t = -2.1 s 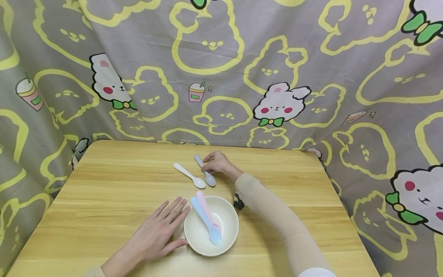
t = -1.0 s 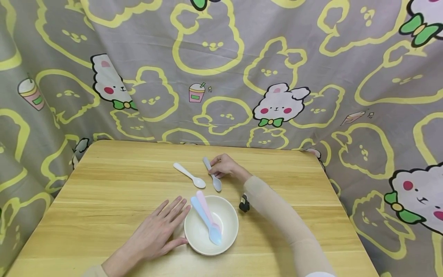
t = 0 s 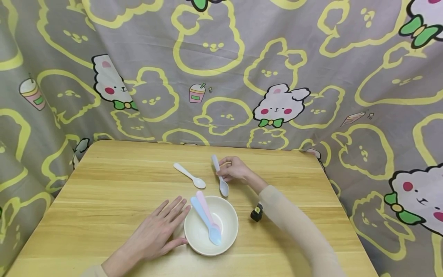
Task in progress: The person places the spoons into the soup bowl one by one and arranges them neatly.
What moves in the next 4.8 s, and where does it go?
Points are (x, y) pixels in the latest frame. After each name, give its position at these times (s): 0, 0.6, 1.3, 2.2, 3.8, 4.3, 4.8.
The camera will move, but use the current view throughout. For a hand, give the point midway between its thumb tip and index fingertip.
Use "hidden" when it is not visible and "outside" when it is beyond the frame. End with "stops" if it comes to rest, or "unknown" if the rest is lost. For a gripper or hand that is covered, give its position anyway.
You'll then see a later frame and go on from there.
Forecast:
gray plastic spoon: (220, 177) (226, 175) (228, 176) (223, 188) (216, 197) (214, 202) (211, 205)
right hand: (217, 171) (223, 170) (225, 170) (220, 182) (215, 192) (212, 197) (211, 200)

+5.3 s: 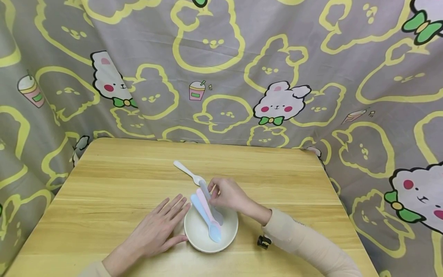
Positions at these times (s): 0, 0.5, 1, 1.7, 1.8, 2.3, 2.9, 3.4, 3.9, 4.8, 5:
right hand: (211, 199) (210, 199) (210, 200) (209, 199) (210, 196) (211, 178) (207, 164) (202, 159) (196, 162) (187, 172) (187, 173)

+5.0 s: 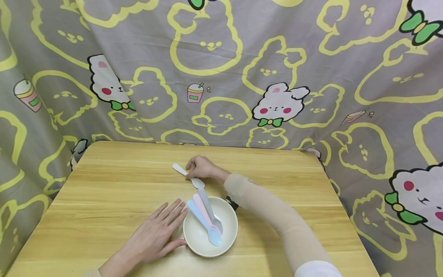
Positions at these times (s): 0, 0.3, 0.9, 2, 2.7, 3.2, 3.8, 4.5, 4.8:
white plastic spoon: (188, 176) (191, 176) (194, 177) (205, 179) (214, 176) (221, 177) (225, 176) stops
right hand: (186, 175) (187, 176) (191, 177) (201, 178) (212, 174) (219, 174) (223, 174) stops

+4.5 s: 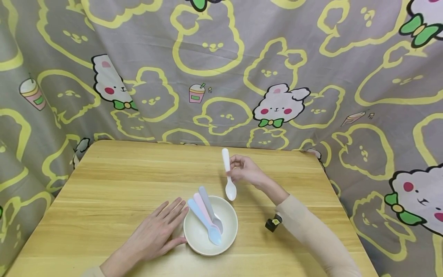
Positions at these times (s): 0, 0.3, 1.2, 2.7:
white plastic spoon: (228, 175) (228, 177) (222, 188) (217, 197)
right hand: (227, 172) (226, 174) (220, 185) (215, 194)

